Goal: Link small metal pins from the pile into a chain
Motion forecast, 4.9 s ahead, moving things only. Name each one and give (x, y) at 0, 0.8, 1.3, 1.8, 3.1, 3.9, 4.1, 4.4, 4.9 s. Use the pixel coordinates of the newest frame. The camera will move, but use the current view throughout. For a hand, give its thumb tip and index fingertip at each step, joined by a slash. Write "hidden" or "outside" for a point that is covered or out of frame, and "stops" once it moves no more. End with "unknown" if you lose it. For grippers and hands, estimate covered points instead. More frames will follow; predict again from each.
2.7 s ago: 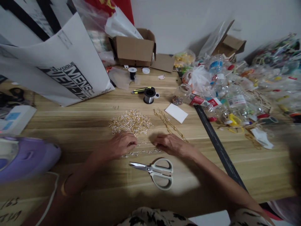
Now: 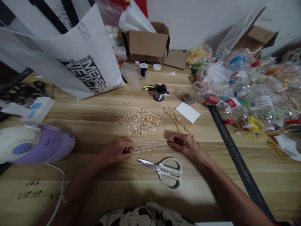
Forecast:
white-handled scissors: (160, 169) (158, 169) (158, 181) (169, 183) stops
left hand: (130, 152)/(133, 154) (131, 153)/(130, 157) (140, 157)/(137, 159) (133, 156)/(130, 160) (122, 134)/(122, 136) (121, 127)/(123, 129) (121, 127)/(123, 130) (123, 126)/(122, 129) (120, 126)/(123, 128)
right hand: (171, 145)/(170, 144) (165, 169)/(161, 163) (164, 186)/(160, 178) (157, 163)/(148, 158) (140, 176)/(133, 166) (142, 176)/(132, 168) stops

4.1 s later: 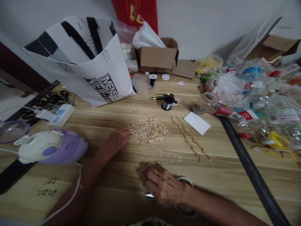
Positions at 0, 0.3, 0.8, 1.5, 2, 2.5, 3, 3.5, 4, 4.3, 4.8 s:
left hand: (130, 135)/(131, 138) (131, 134)/(131, 136) (129, 134)/(131, 136) (130, 134)/(130, 137) (131, 133)/(131, 134) (133, 133)/(134, 132) (137, 133)/(136, 135) (138, 132)/(139, 131) (142, 134)/(141, 138) (142, 132)/(141, 135) (152, 136)/(151, 138)
right hand: (147, 188)/(139, 179) (148, 187)/(139, 178) (147, 188)/(140, 179) (152, 171)/(146, 169) (152, 170)/(146, 169) (151, 170)/(146, 170) (152, 170)/(146, 170) (152, 171)/(146, 170) (152, 171)/(146, 171) (152, 171)/(146, 171) (161, 149)/(159, 143)

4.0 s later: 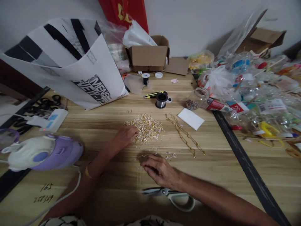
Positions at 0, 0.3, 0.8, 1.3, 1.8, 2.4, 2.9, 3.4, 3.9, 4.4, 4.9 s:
thin beaded chain with clasp: (154, 154) (154, 154) (154, 154) (154, 154) (154, 154) (154, 154) (154, 154) (151, 158) stops
small metal pin: hidden hidden (146, 134) (156, 136) (157, 135) (154, 133) (150, 137) (147, 143) (147, 148) stops
left hand: (137, 134)/(136, 137) (136, 132)/(136, 135) (146, 135)/(144, 137) (155, 137)/(154, 138) (153, 136)/(154, 137) (150, 133)/(152, 134) (150, 139)/(149, 138) (146, 145)/(146, 145) (148, 148)/(146, 148) (146, 147)/(146, 145) (145, 147)/(145, 148)
right hand: (146, 169)/(141, 169) (146, 169)/(141, 169) (154, 147)/(152, 141) (157, 138)/(157, 141) (161, 135)/(160, 138) (160, 140)/(158, 142) (161, 147)/(162, 148) (157, 151)/(158, 151) (149, 149)/(148, 150) (147, 146)/(149, 148) (147, 147)/(148, 149)

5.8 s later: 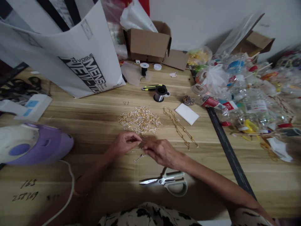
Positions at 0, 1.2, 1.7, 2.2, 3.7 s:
thin beaded chain with clasp: (143, 153) (153, 147) (153, 147) (152, 147) (142, 152)
small metal pin: hidden hidden hidden (150, 125) (139, 139)
left hand: (140, 142)/(141, 142) (139, 137)/(137, 137) (138, 137)/(137, 137) stops
right hand: (146, 151)/(144, 151) (162, 123)/(161, 124) (152, 127)/(151, 126) (152, 127)/(152, 128) (145, 149)/(137, 149)

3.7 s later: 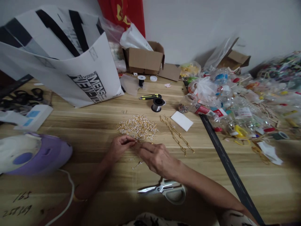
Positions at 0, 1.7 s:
left hand: (136, 144)/(135, 142) (134, 158)/(137, 161)
right hand: (143, 155)/(135, 155) (142, 163)/(141, 164)

